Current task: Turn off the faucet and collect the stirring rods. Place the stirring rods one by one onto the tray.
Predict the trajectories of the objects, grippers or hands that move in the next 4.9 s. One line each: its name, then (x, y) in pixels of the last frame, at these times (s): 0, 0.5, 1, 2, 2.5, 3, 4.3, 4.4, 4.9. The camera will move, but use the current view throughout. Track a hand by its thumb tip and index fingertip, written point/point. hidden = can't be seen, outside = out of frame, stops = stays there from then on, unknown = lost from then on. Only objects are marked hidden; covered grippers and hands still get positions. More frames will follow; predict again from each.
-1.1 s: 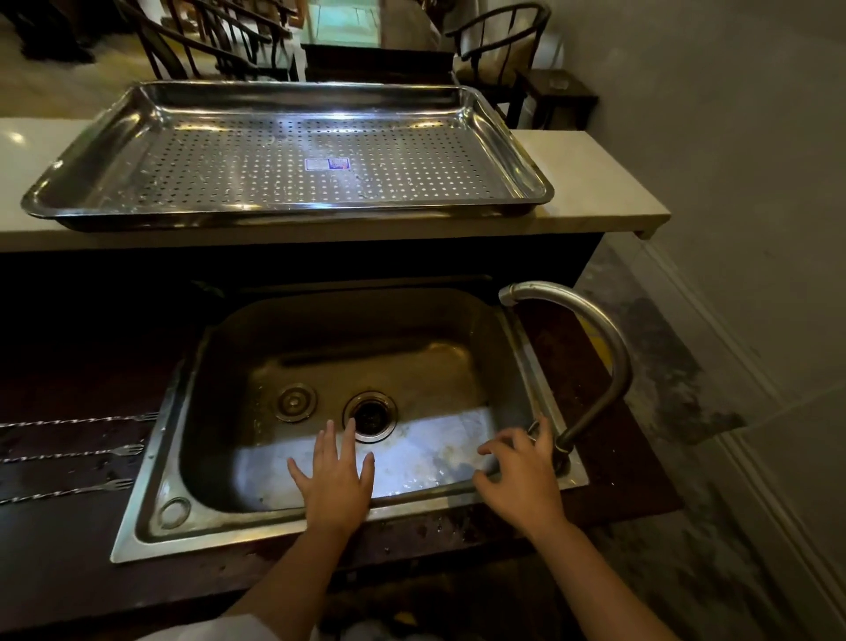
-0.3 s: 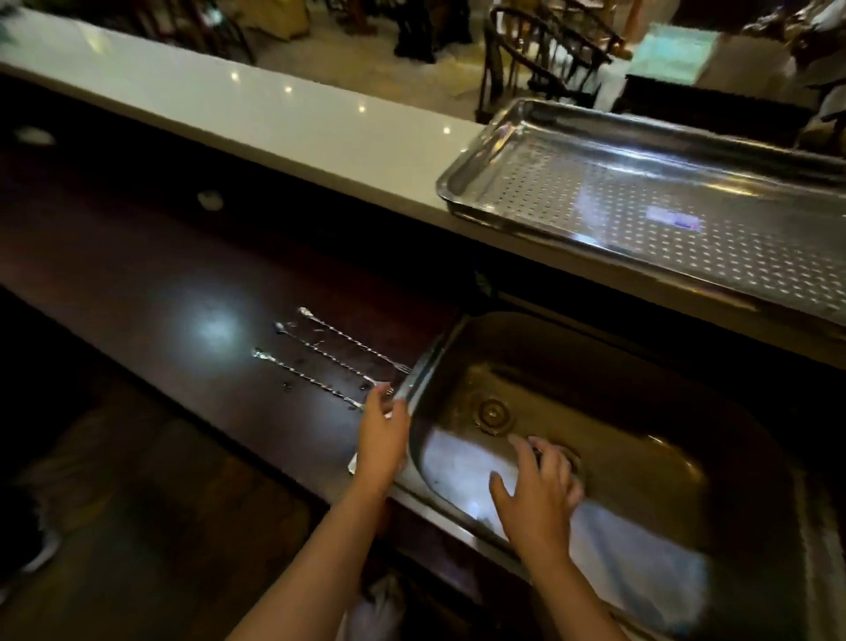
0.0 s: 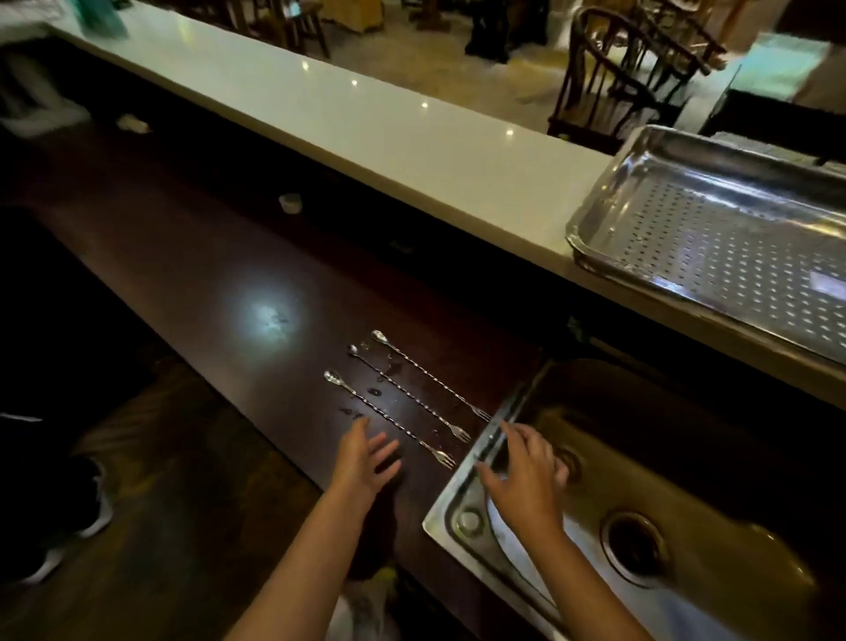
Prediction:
twisted metal stirring rod: (408, 394) (408, 394) (406, 398) (402, 406) (452, 276) (643, 172) (734, 268) (731, 266) (743, 258)
twisted metal stirring rod: (431, 377) (431, 377) (411, 393) (404, 404) (456, 277) (645, 175) (694, 199) (694, 201) (702, 208)
twisted metal stirring rod: (389, 419) (389, 419) (400, 398) (400, 407) (449, 274) (642, 167) (695, 196) (695, 198) (701, 205)
left hand: (371, 417)/(375, 421) (345, 374)/(361, 392) (370, 370)/(392, 387) (393, 384)/(399, 388) (452, 274)/(451, 269) (673, 125)/(690, 116) (736, 149)/(743, 159) (733, 153)/(744, 161) (738, 161)/(744, 168)
right hand: (479, 458)/(500, 419) (411, 410)/(453, 366) (409, 414)/(422, 396) (403, 420)/(398, 416) (441, 316)/(439, 314) (636, 194)/(633, 182) (748, 268)/(756, 265) (746, 268)/(750, 265) (747, 247)/(748, 256)

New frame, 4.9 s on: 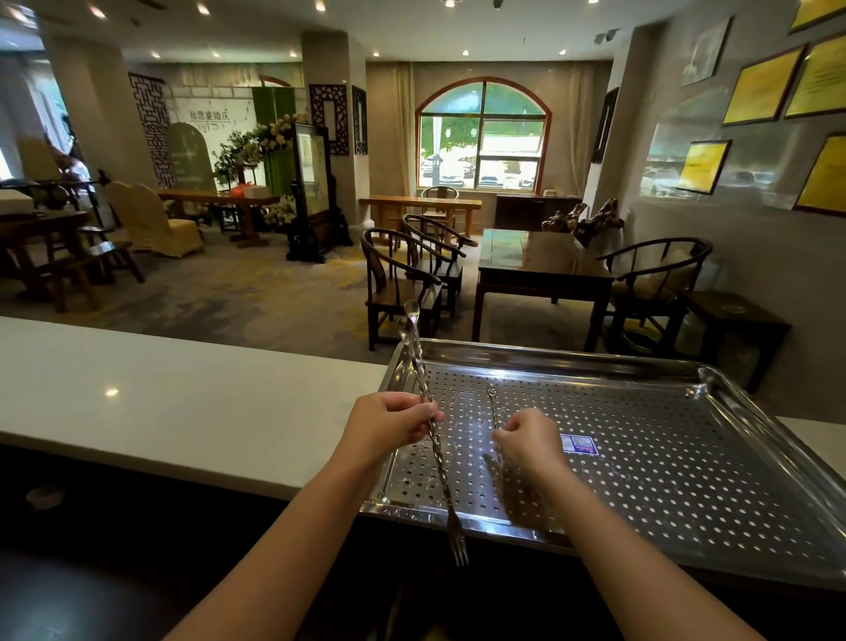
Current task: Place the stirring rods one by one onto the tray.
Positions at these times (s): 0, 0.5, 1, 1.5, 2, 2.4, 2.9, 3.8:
twisted metal stirring rod: (436, 436) (486, 438) (547, 414) (562, 444) (564, 457) stops
twisted metal stirring rod: (434, 436) (486, 438) (483, 444) (488, 442) (489, 446) (490, 443) (618, 410) (640, 464)
left hand: (438, 406)/(443, 410) (489, 413)/(497, 419) (482, 406)/(485, 408) (486, 402)/(491, 408) (489, 408)/(489, 412) (489, 405)/(490, 408) (619, 386)/(622, 389) (631, 432)/(630, 439)
right hand: (495, 434)/(499, 441) (487, 463)/(490, 462) (554, 434)/(549, 439) (572, 457)/(572, 458) (579, 462)/(580, 462) (560, 434)/(562, 442) (616, 432)/(621, 435) (654, 458)/(654, 460)

